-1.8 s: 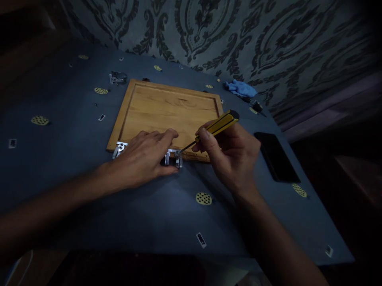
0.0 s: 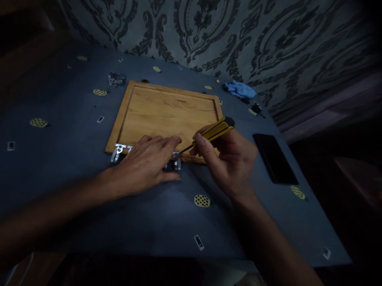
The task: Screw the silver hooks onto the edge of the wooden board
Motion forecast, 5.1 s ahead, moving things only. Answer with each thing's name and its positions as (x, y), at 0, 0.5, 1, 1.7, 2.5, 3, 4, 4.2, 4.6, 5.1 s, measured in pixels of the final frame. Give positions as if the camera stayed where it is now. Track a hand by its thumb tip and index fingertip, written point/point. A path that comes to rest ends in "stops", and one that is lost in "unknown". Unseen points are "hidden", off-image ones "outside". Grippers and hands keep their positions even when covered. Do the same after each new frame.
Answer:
yellow and black screwdriver: (208, 135) (211, 135) (212, 134) (216, 134) (220, 145) (216, 144) stops
left hand: (177, 175)/(179, 147) (178, 170)/(180, 149) (177, 171)/(178, 151) (176, 171)/(178, 151) (176, 172)/(178, 153) (159, 133)/(160, 130) (108, 93)/(105, 86) (111, 94)/(107, 86) (115, 93)/(111, 85) (114, 93)/(111, 84)
right hand: (194, 136)/(198, 144) (196, 136)/(198, 145) (197, 137)/(197, 139) (201, 135)/(199, 136) (203, 145)/(201, 146) (204, 144)/(202, 145) (205, 142)/(200, 146) (205, 141)/(201, 146) (205, 141)/(201, 149) (206, 142)/(202, 152)

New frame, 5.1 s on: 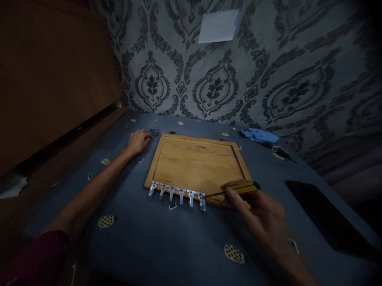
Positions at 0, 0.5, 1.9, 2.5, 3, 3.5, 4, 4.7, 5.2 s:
yellow and black screwdriver: (235, 190) (235, 189) (240, 192) (240, 192) (239, 192) (238, 192) (244, 187) (233, 184) (227, 184)
left hand: (151, 141)/(150, 135) (150, 139)/(150, 140) (200, 191)/(198, 195) (201, 194)/(199, 197) (203, 206)/(201, 192) (203, 212)/(205, 188) (201, 211)/(204, 188) stops
right hand: (225, 188)/(225, 196) (226, 188)/(225, 195) (225, 190)/(224, 194) (225, 190)/(224, 192) (226, 190)/(224, 192) (225, 192)/(224, 193) (231, 184)/(232, 185) (221, 182)/(223, 182) (211, 182)/(221, 189)

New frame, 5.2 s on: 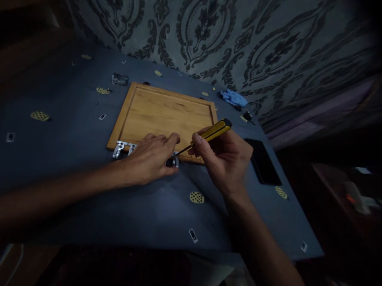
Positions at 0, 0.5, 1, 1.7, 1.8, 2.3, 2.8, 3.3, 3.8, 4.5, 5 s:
yellow and black screwdriver: (207, 137) (201, 127) (206, 133) (205, 132) (205, 132) (210, 130) (207, 132) (204, 134) (204, 134) (208, 134) (209, 135)
right hand: (189, 136)/(198, 143) (186, 126)/(192, 123) (192, 131)/(197, 132) (193, 133)/(196, 131) (193, 133)/(197, 132) (196, 128)/(202, 131) (191, 133)/(200, 134) (190, 135)/(193, 132) (191, 135)/(194, 129) (194, 132)/(199, 134) (199, 130)/(203, 135)

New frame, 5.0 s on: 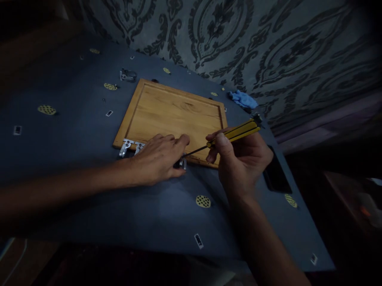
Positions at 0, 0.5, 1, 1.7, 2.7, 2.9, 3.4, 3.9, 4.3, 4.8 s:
yellow and black screwdriver: (226, 137) (220, 137) (222, 140) (224, 140) (229, 139) (228, 133) (227, 131) (225, 129) stops
left hand: (181, 170)/(183, 148) (182, 170)/(184, 148) (181, 169)/(184, 148) (181, 169)/(185, 147) (236, 142)/(233, 138) (229, 136)/(225, 137) (230, 134)/(223, 135) (226, 133)/(220, 134) stops
right hand: (215, 132)/(217, 138) (208, 138)/(208, 128) (199, 141)/(211, 142) (198, 141)/(211, 143) (199, 144)/(207, 146) (192, 160)/(200, 149) (182, 177)/(187, 148) (179, 174)/(185, 149) (177, 172)/(185, 149) (175, 172)/(177, 154)

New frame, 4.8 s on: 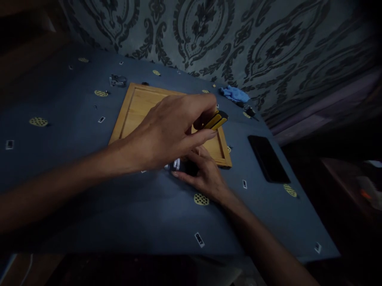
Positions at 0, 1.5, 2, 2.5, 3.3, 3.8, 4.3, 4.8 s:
yellow and black screwdriver: (210, 126) (209, 126) (208, 126) (209, 125) (209, 126) (211, 133) (211, 135) (211, 136)
left hand: (212, 129)/(205, 130) (213, 129)/(203, 131) (210, 129)/(202, 131) (211, 129)/(203, 129) (212, 130)/(204, 133) (176, 171)/(185, 135) (176, 169)/(184, 140) (175, 167)/(184, 137)
right hand: (170, 172)/(171, 154) (172, 173)/(181, 162) (171, 168)/(177, 169) (171, 169)/(180, 173) (186, 145)/(196, 133) (191, 134)/(195, 130) (194, 138)/(195, 132) (194, 138)/(195, 132)

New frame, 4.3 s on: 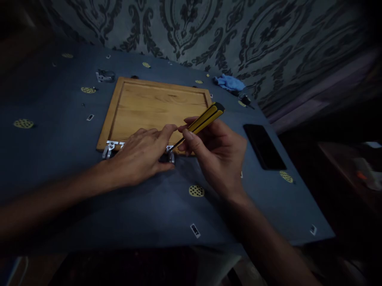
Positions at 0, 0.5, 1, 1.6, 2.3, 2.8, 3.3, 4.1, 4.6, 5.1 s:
yellow and black screwdriver: (199, 125) (199, 126) (198, 125) (198, 125) (217, 116) (189, 141) (187, 144) (175, 106) (171, 110) (172, 114)
left hand: (169, 163)/(176, 133) (168, 161)/(176, 130) (170, 163)/(172, 130) (170, 163)/(172, 133) (171, 164)/(172, 132) (170, 163)/(172, 132) (172, 153)/(173, 131) (193, 86)/(172, 91) (183, 94)/(173, 96) unknown
right hand: (180, 128)/(184, 123) (181, 129)/(183, 123) (178, 129)/(183, 127) (182, 124)/(182, 122) (197, 115)/(195, 125) (178, 136)/(182, 151) (176, 139)/(180, 155) (167, 156)/(184, 156) (168, 163)/(183, 157) (168, 161)/(184, 157)

